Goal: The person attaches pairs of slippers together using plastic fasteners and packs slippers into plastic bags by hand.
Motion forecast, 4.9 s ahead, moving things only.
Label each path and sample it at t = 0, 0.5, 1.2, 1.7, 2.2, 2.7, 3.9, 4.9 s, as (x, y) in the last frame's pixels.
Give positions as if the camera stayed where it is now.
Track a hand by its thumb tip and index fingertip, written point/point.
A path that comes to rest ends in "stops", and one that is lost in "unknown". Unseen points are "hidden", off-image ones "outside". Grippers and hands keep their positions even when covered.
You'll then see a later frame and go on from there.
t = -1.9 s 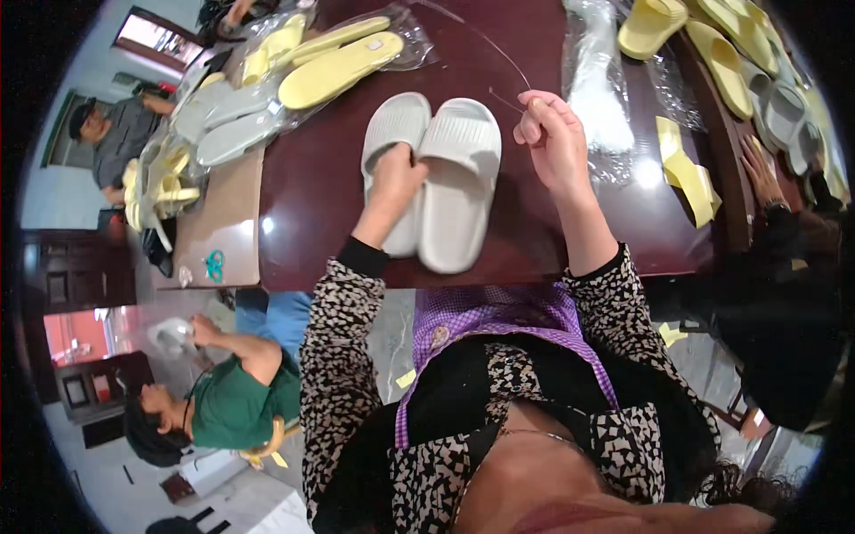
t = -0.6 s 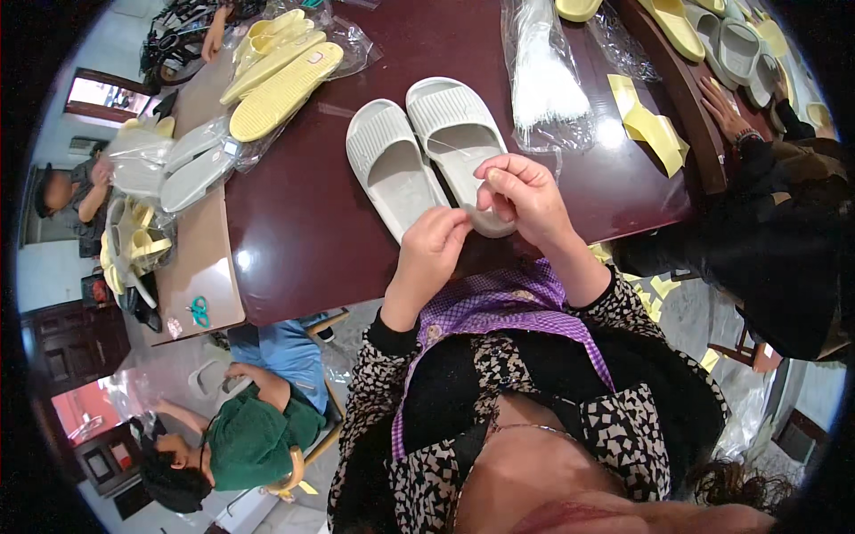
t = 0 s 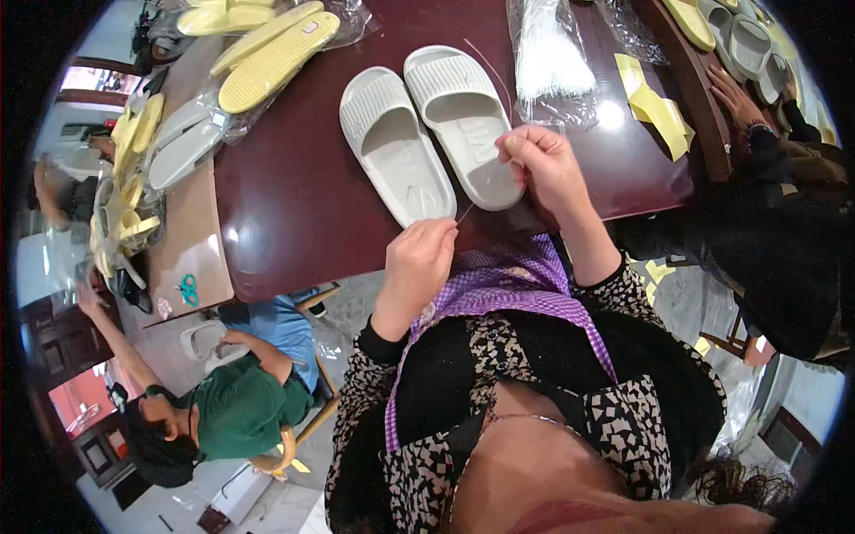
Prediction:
light grey slide slipper: (464, 127) (464, 127) (464, 127) (464, 127) (474, 108) (474, 106) (482, 148) (482, 148)
thin plastic loop fastener: (505, 150) (518, 177) (487, 138) (458, 112) hidden hidden (451, 132) (456, 141)
left hand: (452, 233)/(451, 225) (427, 221)/(429, 212) (422, 181)/(424, 174) (410, 136)/(408, 132) (409, 135)/(408, 130) (410, 139)/(410, 129) (405, 143)/(403, 136) (429, 156)/(427, 150)
right hand: (510, 139)/(502, 148) (526, 169)/(531, 181) (501, 143)/(511, 144) (478, 116)/(482, 111) (494, 68)/(498, 70) (456, 37)/(473, 39) (459, 20)/(461, 27) (445, 22)/(447, 26)

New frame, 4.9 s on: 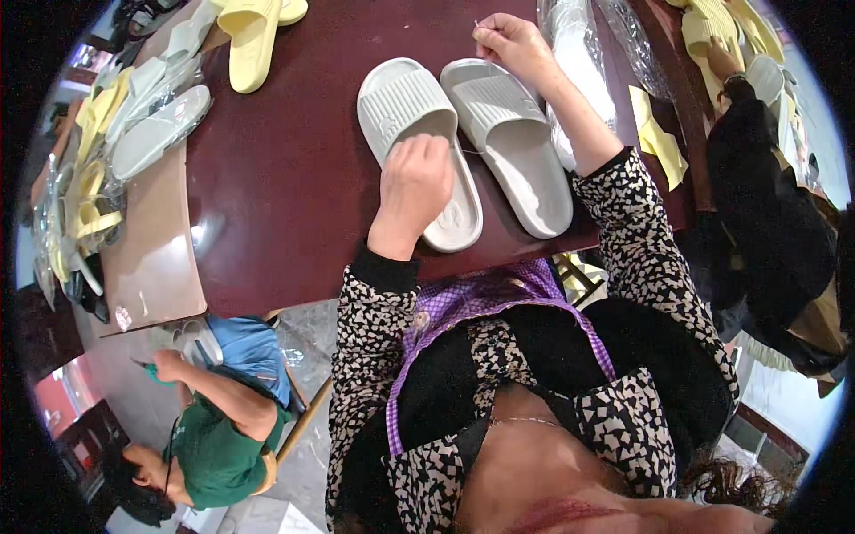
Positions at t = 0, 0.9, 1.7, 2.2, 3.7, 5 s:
light grey slide slipper: (419, 151) (431, 173) (431, 182) (437, 189) (440, 191) (470, 174)
light grey slide slipper: (509, 146) (509, 146) (509, 146) (509, 146) (509, 146) (542, 127)
thin plastic loop fastener: (473, 151) hidden (378, 84) (384, 79) (392, 91) hidden
left hand: (446, 163)/(446, 156) (455, 153)/(454, 135) (382, 87)/(384, 82) (376, 82)/(381, 83) (383, 92)/(389, 92) (349, 69)/(349, 61)
right hand: (472, 32)/(473, 37) (399, 85)/(403, 89) (384, 69)/(381, 71) (400, 76)/(392, 76) (400, 89)/(398, 85) (537, 151)/(544, 143)

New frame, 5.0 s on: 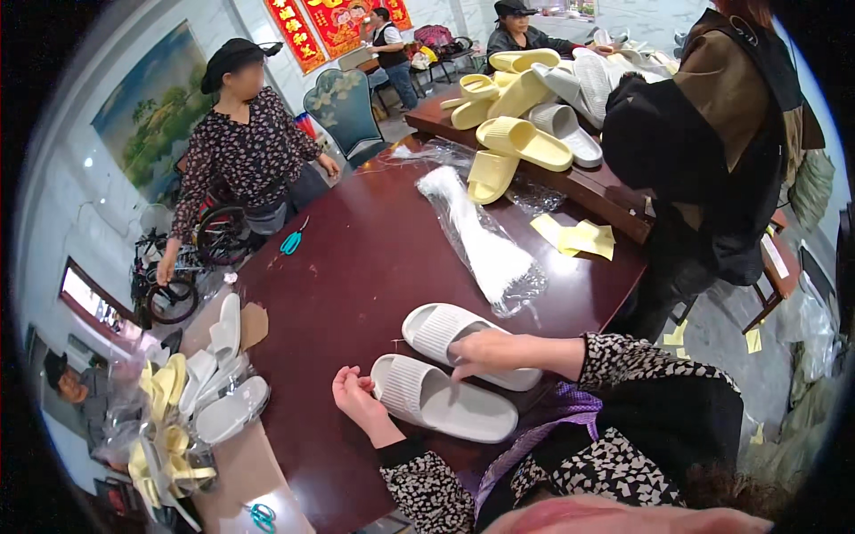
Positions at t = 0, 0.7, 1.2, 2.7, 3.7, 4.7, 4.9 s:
light grey slide slipper: (441, 400) (476, 336) hidden hidden hidden hidden hidden
light grey slide slipper: (468, 346) (480, 271) hidden hidden hidden hidden hidden
thin plastic loop fastener: hidden hidden hidden (514, 322) (491, 376) (467, 460) (474, 457)
left hand: (349, 373)/(347, 368) (347, 374)/(342, 368) (354, 366)/(351, 360) (458, 347)/(456, 340) (482, 414)/(483, 409) (466, 465)/(468, 460) (458, 467)/(461, 462)
right hand: (458, 372)/(466, 361) (463, 301)/(470, 293) (518, 131)/(520, 131) (523, 339)/(525, 333) (510, 298)/(496, 281) (494, 426)/(475, 425) (494, 441)/(481, 442)

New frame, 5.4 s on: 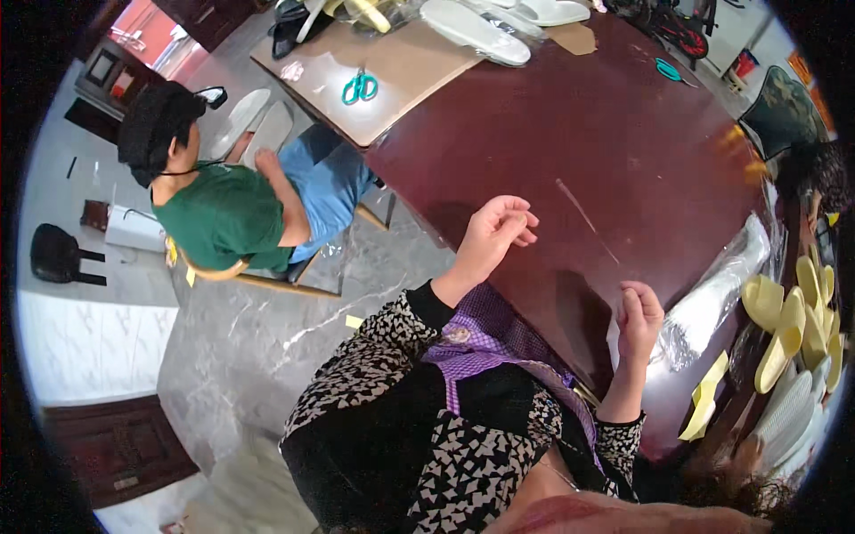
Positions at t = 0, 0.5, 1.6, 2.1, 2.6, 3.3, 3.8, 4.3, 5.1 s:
thin plastic loop fastener: (605, 246) (614, 242) (605, 241) (601, 239) (601, 240) (605, 221) (620, 221) (614, 210) (633, 218)
left hand: (522, 215)/(527, 213) (511, 233)/(512, 227) stops
right hand: (628, 290)/(622, 286) (627, 291)/(620, 287) (623, 290)/(615, 286) (622, 289)/(615, 285) (623, 287)/(616, 285) (629, 277)/(622, 275) (638, 263)/(629, 261) (635, 256)/(625, 254) (646, 264)/(637, 262)

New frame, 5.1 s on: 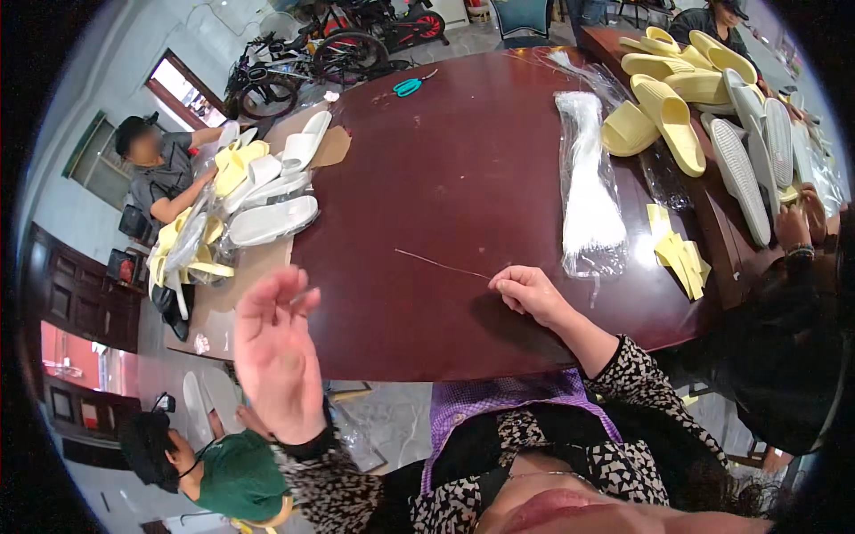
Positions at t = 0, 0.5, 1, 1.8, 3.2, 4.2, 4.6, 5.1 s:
thin plastic loop fastener: (456, 268) (486, 263) (477, 256) (461, 244) (461, 249) (467, 244) stops
left hand: (288, 356)/(267, 275) (499, 402)/(389, 129) (442, 347)/(346, 107) (418, 311)/(360, 157) (344, 319)/(285, 169) (389, 308)/(351, 198) (398, 321)/(374, 229) (433, 298)/(427, 218)
right hand: (499, 283)/(493, 288) (500, 269)/(494, 275) (499, 270)/(493, 276) (500, 266)/(494, 270) (502, 270)/(496, 276) (506, 265)/(499, 270) stops

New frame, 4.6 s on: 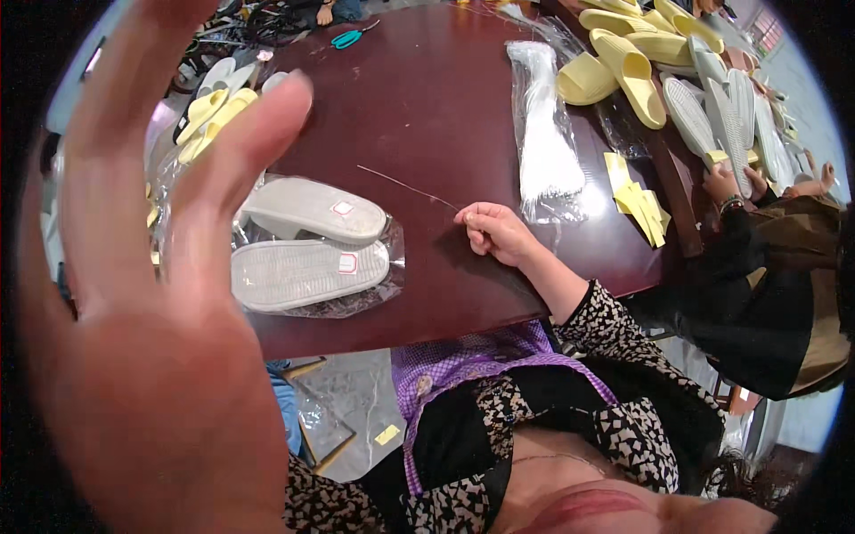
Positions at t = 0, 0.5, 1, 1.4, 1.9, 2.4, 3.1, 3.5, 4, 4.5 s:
left hand: (351, 297)/(301, 147) (399, 254)/(386, 129) (398, 243)/(396, 128) (359, 267)/(358, 156) (501, 342)/(536, 300) (523, 308)/(553, 267) (514, 311)/(535, 272) (480, 359)/(493, 329) (389, 330)/(393, 303) (277, 308)/(272, 299)

